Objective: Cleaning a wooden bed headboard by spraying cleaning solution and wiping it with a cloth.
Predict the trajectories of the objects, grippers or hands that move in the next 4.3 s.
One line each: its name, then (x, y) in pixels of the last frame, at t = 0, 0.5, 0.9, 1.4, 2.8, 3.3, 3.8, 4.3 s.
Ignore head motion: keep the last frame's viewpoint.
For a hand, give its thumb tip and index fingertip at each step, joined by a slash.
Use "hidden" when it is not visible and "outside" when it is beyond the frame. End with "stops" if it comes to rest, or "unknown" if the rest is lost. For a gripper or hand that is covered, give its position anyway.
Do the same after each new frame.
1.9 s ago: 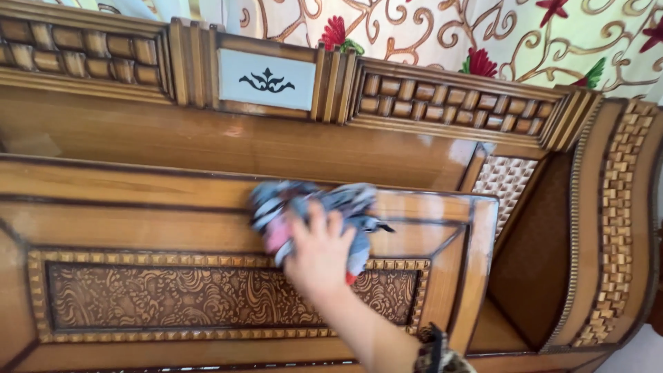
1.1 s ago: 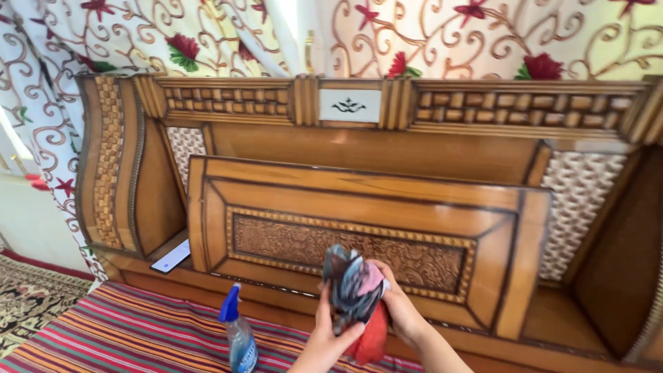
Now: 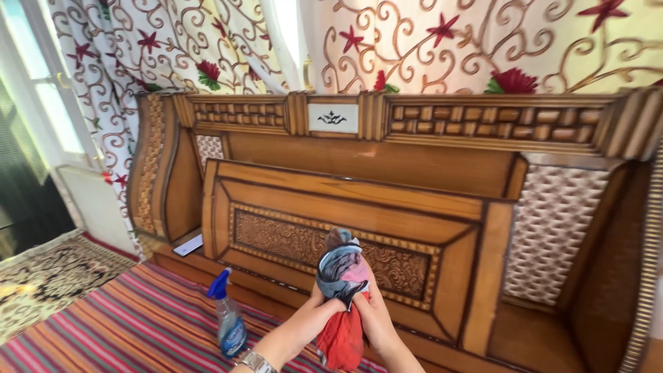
multicolored cleaning cloth: (343, 295) (330, 286) (271, 247) (281, 176) (336, 177) (418, 161) (362, 75) (351, 111)
blue spray bottle: (228, 317) (228, 317) (229, 309) (237, 210) (267, 138) (296, 131) (245, 115) (269, 119)
left hand: (342, 305)/(339, 277) (243, 288)/(237, 254) (230, 299)/(230, 294) (239, 202)/(247, 202) (287, 125)/(277, 127) (325, 99)/(317, 112) (281, 91)/(284, 95) (297, 94)/(303, 83)
right hand: (350, 289)/(356, 257) (337, 279)/(344, 257) (279, 246)/(288, 230) (284, 185)/(289, 165) (339, 172)/(348, 159) (428, 150)/(441, 143) (362, 77)/(370, 59) (322, 98)/(338, 97)

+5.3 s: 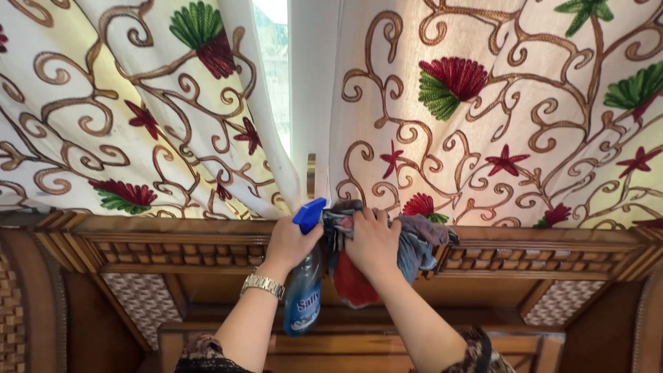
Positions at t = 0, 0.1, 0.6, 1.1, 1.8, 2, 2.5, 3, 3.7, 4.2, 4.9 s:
multicolored cleaning cloth: (381, 249) (379, 243) (379, 247) (380, 251) (410, 239) (408, 235) (422, 241) (424, 242) (439, 304) (428, 297) (417, 280)
blue spray bottle: (305, 276) (307, 272) (306, 274) (306, 274) (312, 271) (313, 274) (309, 277) (307, 279) (323, 275) (373, 283) (370, 284)
left hand: (325, 228)/(305, 244) (322, 227)/(302, 243) (323, 228)/(303, 242) (321, 225)/(302, 240) (322, 228)/(301, 244) (322, 228)/(299, 243) (320, 230)/(299, 245) (322, 233)/(299, 249) (336, 238)/(328, 251) (393, 239)/(376, 250) (384, 241)/(378, 240)
right hand: (349, 230)/(356, 220) (346, 227)/(355, 218) (351, 233)/(355, 222) (351, 233)/(356, 223) (394, 223)/(391, 216) (394, 212)/(393, 210) (409, 218)/(405, 208) (411, 222)/(406, 218) (428, 285)/(420, 278) (423, 273)/(428, 249) (397, 227)/(403, 226)

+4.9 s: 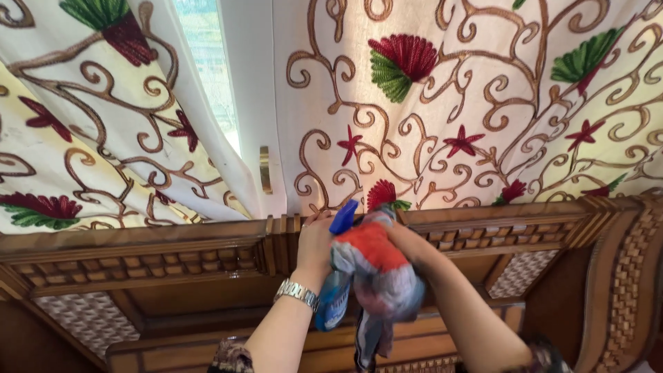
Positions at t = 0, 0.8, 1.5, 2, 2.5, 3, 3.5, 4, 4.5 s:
multicolored cleaning cloth: (377, 271) (405, 302) (384, 275) (375, 280) (372, 304) (382, 348) (360, 285) (363, 309) (371, 358)
left hand: (346, 232)/(341, 232) (350, 230)/(337, 244) stops
right hand: (352, 220)/(361, 217) (405, 269)/(401, 250) (380, 233)/(394, 224) (378, 263)/(389, 251) (378, 288)/(385, 281) (395, 322)/(392, 316) (364, 279)/(376, 273) (363, 301)/(374, 295) (382, 320)/(387, 330)

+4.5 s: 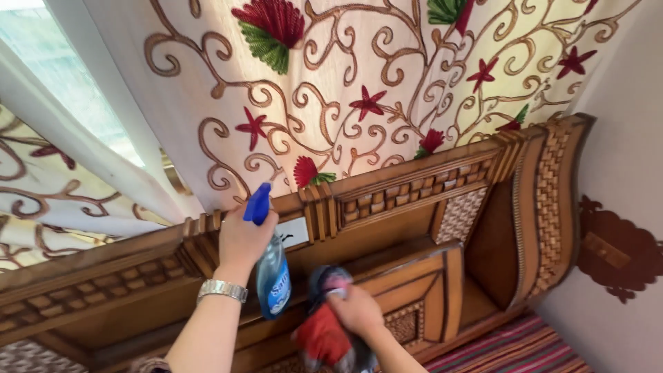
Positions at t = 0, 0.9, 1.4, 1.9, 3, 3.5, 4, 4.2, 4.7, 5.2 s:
multicolored cleaning cloth: (330, 321) (399, 190) (412, 197) (407, 199) (331, 183) (233, 253) (251, 249) (257, 266) (259, 262) (268, 244)
blue spray bottle: (271, 261) (274, 253) (273, 254) (271, 254) (261, 264) (174, 345) (176, 318) (167, 310) (171, 317) (169, 311)
left hand: (270, 204)/(261, 224) (267, 208)/(266, 221) (270, 206)/(265, 228) (273, 207)/(266, 221) (259, 228)/(254, 206) (177, 284)/(162, 246) (173, 264)/(161, 274) (181, 264)/(171, 272) (173, 258)/(157, 285) (165, 258)/(146, 286)
right hand: (334, 284)/(344, 292) (386, 185)/(378, 171) (391, 191)/(418, 192) (403, 210)/(412, 200) (317, 198)/(337, 187) (244, 257)/(245, 242) (265, 239)/(263, 240) (262, 268)/(257, 258) (254, 262)/(243, 260) (254, 239)/(257, 218)

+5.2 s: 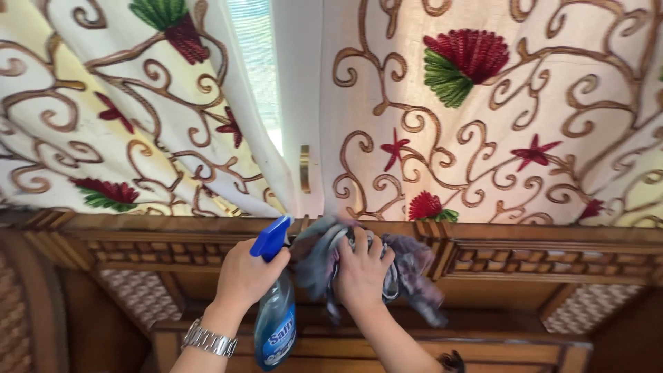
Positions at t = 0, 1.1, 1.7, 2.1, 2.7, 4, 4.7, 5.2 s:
multicolored cleaning cloth: (363, 265) (265, 354) (241, 270) (275, 221) (241, 235) (214, 308) (281, 269) (234, 254)
blue spray bottle: (276, 303) outside outside outside (20, 342) outside (36, 331) outside
left hand: (283, 251)/(265, 272) outside outside (38, 320)/(22, 345) (70, 274)/(57, 294) (35, 267)/(20, 282) (81, 267)/(90, 274) (29, 251)/(50, 206)
right hand: (351, 255)/(359, 236) (268, 354)/(286, 331) (252, 247)/(269, 224) (239, 236)/(260, 207) (211, 246)/(226, 222) (218, 292)/(227, 292) (286, 269)/(296, 262) (209, 251)/(210, 231)

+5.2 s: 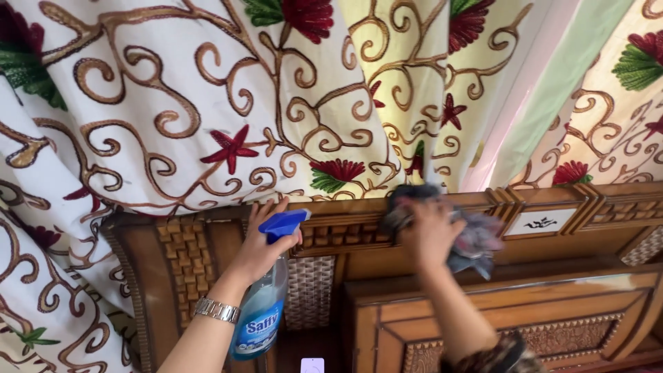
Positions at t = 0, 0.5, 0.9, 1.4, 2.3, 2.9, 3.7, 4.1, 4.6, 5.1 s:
multicolored cleaning cloth: (443, 226) (343, 219) (469, 214) (430, 230) (506, 215) (503, 219) (514, 217) (512, 281) (515, 224) (513, 295)
blue spray bottle: (264, 293) (257, 283) (254, 287) (259, 287) (260, 278) (264, 282) (271, 285) (273, 277) stops
left hand: (298, 238)/(286, 196) (290, 230)/(278, 193) (285, 237)/(281, 196) (282, 242)/(278, 200) (278, 237)/(279, 199) (280, 237)/(280, 201) (297, 233)/(287, 197) (280, 220)/(285, 223) (276, 223)/(281, 215) (280, 224)/(271, 203)
right hand: (410, 227)/(406, 209) (298, 206)/(296, 200) (453, 196)/(459, 189) (402, 217)/(395, 206) (485, 192)/(484, 190) (494, 198)/(493, 198) (489, 192)/(492, 193) (515, 258)/(504, 244) (514, 199)/(492, 193) (541, 274)/(530, 262)

